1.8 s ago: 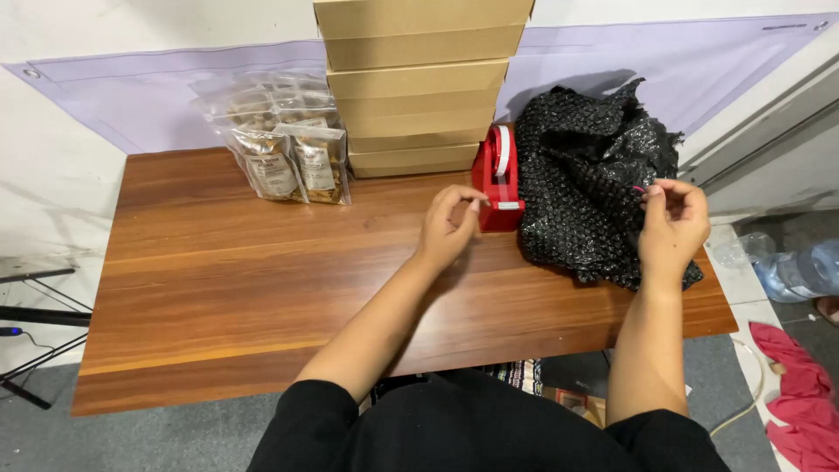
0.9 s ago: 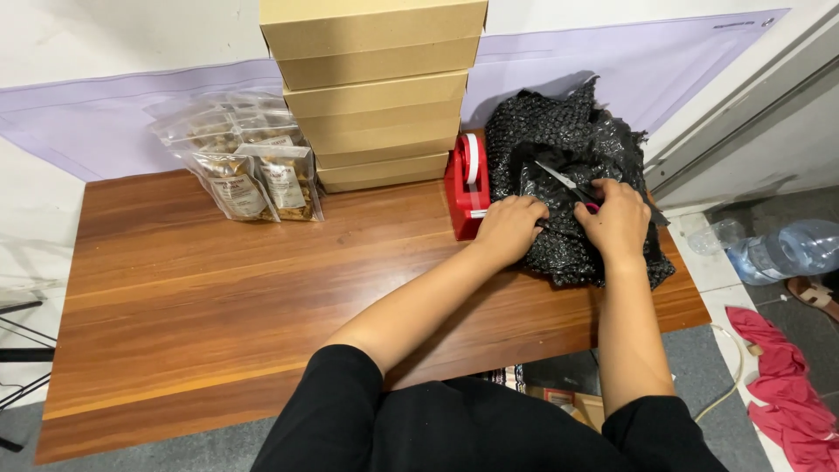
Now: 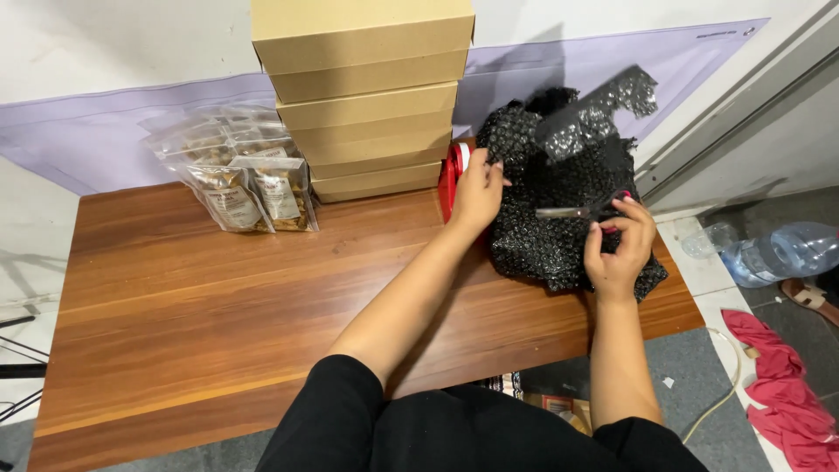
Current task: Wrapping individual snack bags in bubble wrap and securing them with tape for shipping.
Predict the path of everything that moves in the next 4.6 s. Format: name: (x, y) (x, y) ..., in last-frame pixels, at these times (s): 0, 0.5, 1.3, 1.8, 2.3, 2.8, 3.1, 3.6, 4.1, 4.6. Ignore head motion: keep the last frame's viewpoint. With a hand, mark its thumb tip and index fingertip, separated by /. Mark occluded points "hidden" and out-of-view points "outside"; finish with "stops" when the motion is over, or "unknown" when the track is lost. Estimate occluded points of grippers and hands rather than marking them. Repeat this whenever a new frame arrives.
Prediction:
black bubble wrap sheet: (557, 138) (500, 144) (396, 195) (378, 270) (379, 307) (396, 288) (395, 285) (365, 314) (350, 287) (349, 277)
scissors with pink and black handles: (590, 212) (592, 215) (568, 215) stops
left hand: (499, 170)/(499, 159) (405, 133)/(418, 123) (337, 215)/(328, 199) (303, 266)/(311, 256) (308, 276)/(315, 248) (305, 281)/(372, 308) (352, 316)/(369, 286) (321, 271)/(324, 270) (300, 280)/(293, 269) (310, 277)/(297, 276)
right hand: (597, 220)/(604, 228) (575, 204)/(589, 195) (452, 209)/(463, 204) (392, 318)/(401, 322) (390, 314)/(383, 302) (432, 274)/(429, 265) (426, 275)/(414, 260) (430, 263)/(407, 252) (420, 268)/(436, 249) (419, 284)/(417, 246)

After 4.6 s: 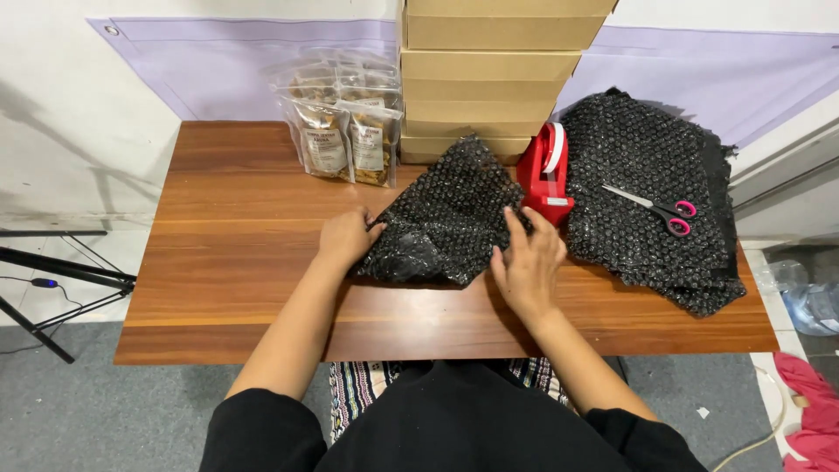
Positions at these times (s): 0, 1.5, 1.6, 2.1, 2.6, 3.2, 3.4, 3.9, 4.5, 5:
black bubble wrap sheet: (443, 223) (446, 250) (449, 248) stops
clear snack bag with white label: (323, 140) (323, 140) (323, 140) (323, 140) (323, 140) (323, 140) (321, 137) (309, 145) (366, 196) (407, 192)
left hand: (383, 227)/(370, 226) (435, 275)/(401, 209) (432, 271)/(400, 206) (425, 261)/(392, 201) (420, 266)/(389, 201) (343, 170)/(331, 161) (305, 126)/(295, 98) (267, 119)/(277, 118) (312, 141)/(305, 144) (377, 147)/(373, 147)
right hand: (496, 249)/(505, 209) (438, 265)/(442, 217) (441, 262)/(445, 213) (436, 258)/(440, 210) (429, 253)/(433, 204) (402, 233)/(400, 194) (403, 231)/(401, 194) (413, 245)/(398, 199) (404, 242)/(403, 196) (419, 217)/(417, 199)

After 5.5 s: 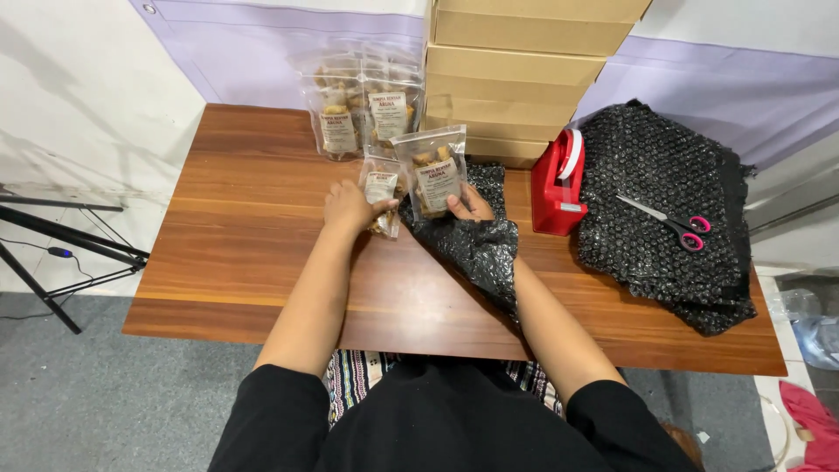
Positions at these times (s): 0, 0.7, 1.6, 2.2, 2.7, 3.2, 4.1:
black bubble wrap sheet: (469, 240) (469, 240) (469, 240) (469, 240) (469, 240) (457, 251) (447, 260)
clear snack bag with white label: (435, 173) (432, 177) (431, 179) (440, 173) (453, 167) (471, 156) (489, 146)
clear snack bag with white label: (380, 194) (375, 132) (379, 127) stops
left hand: (404, 201)/(354, 190) (387, 157)/(357, 135) (398, 162)/(357, 138) (417, 201)/(415, 173) (414, 227)/(417, 203) (420, 219)/(415, 212) (419, 288)/(418, 230)
right hand: (448, 196)/(445, 183) (446, 198)/(443, 185) (446, 195)/(441, 184) (454, 191)/(449, 177) (460, 192)/(459, 175) (472, 184)/(470, 170) (487, 181)/(482, 166)

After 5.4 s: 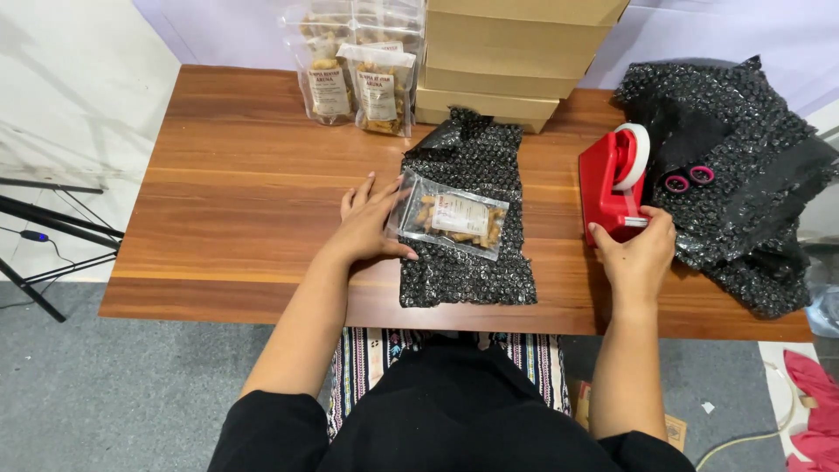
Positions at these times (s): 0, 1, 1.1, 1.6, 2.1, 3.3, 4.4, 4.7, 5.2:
clear snack bag with white label: (452, 218) (452, 218) (452, 218) (452, 218) (452, 218) (467, 217) (459, 241) (462, 230) (462, 223)
red tape dispenser: (615, 187) (577, 132) stops
pile of black bubble wrap: (728, 177) (728, 177) (728, 177) (701, 162) (690, 156) (692, 165) stops
left hand: (417, 264)/(412, 193) (418, 263)/(413, 191) (418, 263)/(413, 191) (418, 261)/(413, 186) (418, 260)/(413, 188) (420, 263)/(417, 189) (415, 243)/(410, 186) (418, 245)/(410, 186) (400, 213)/(399, 173)
right hand: (593, 226)/(646, 211) (561, 170)/(606, 146) (571, 168)/(635, 131) (758, 138)/(774, 160) (728, 139)/(791, 163) (491, 254)/(494, 197) (479, 233)/(478, 213) (489, 217)/(485, 203) (487, 209)/(487, 188)

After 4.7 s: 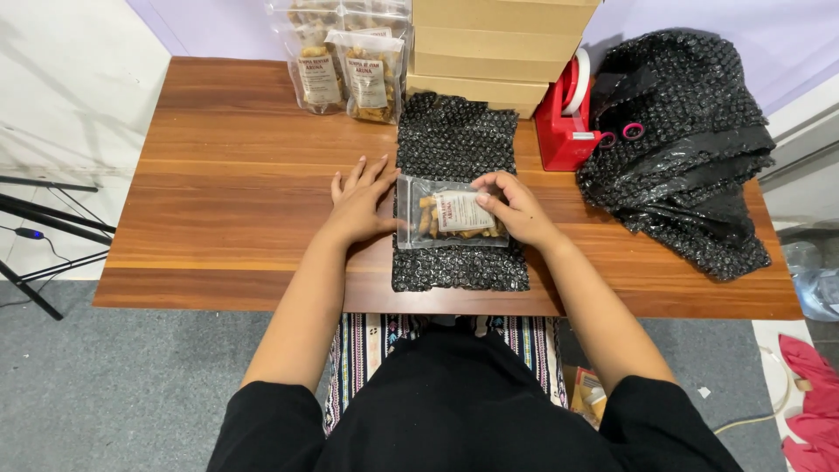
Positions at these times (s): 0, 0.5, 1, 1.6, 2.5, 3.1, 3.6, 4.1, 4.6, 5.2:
black bubble wrap sheet: (458, 194) (458, 194) (456, 191) (456, 170) (457, 190) (457, 190) (457, 190) (457, 183) (456, 170) (455, 169)
clear snack bag with white label: (452, 214) (452, 207) (454, 201) (454, 201) (450, 200) (448, 194) (457, 196) (461, 192) (464, 168) (464, 168)
left hand: (409, 230)/(400, 172) (390, 199)/(388, 158) (429, 257)/(435, 240) (415, 240)/(422, 229) (407, 271)/(412, 258) (403, 269)/(409, 261) (403, 266)/(412, 258) (410, 252)/(418, 243) (407, 230)/(409, 218) (412, 210)/(403, 203)
right hand: (478, 200)/(474, 187) (477, 192)/(476, 172) (479, 288)/(486, 253) (498, 237)/(499, 232) (462, 245)/(454, 183) (467, 238)/(461, 182) (474, 220)/(473, 164) (502, 211)/(490, 207) (546, 253)/(496, 213) (506, 211)/(505, 203)

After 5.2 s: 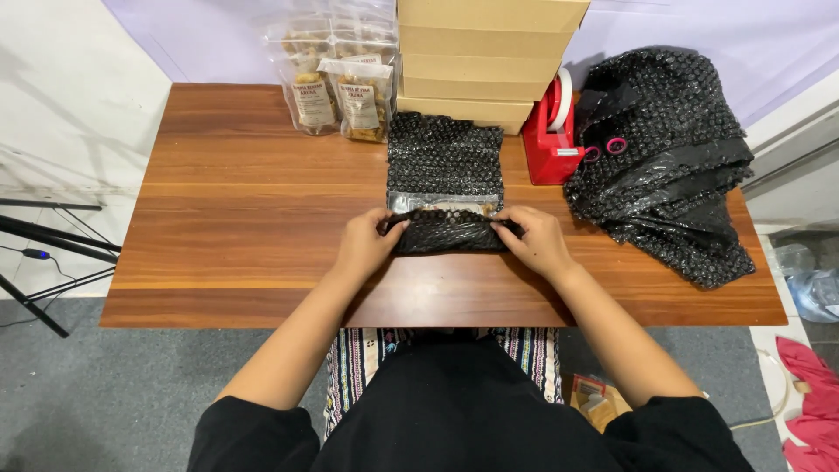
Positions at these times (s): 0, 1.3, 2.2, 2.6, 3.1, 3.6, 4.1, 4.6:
black bubble wrap sheet: (446, 186) (455, 183) (449, 180) (452, 181) (450, 183) (453, 182) (449, 186) (426, 205)
left hand: (404, 227)/(396, 220) (409, 207)/(410, 171) (454, 238)/(463, 212) (468, 265)/(464, 225) (467, 265)/(464, 226) (465, 266)/(462, 228) (465, 268)/(462, 228) (465, 269)/(456, 236)
right hand: (495, 226)/(494, 219) (477, 232)/(472, 215) (480, 227)/(467, 206) (475, 191)/(471, 175) (477, 158)/(493, 141) (474, 147)/(482, 111) (463, 164)/(455, 139) (455, 229)/(436, 208)

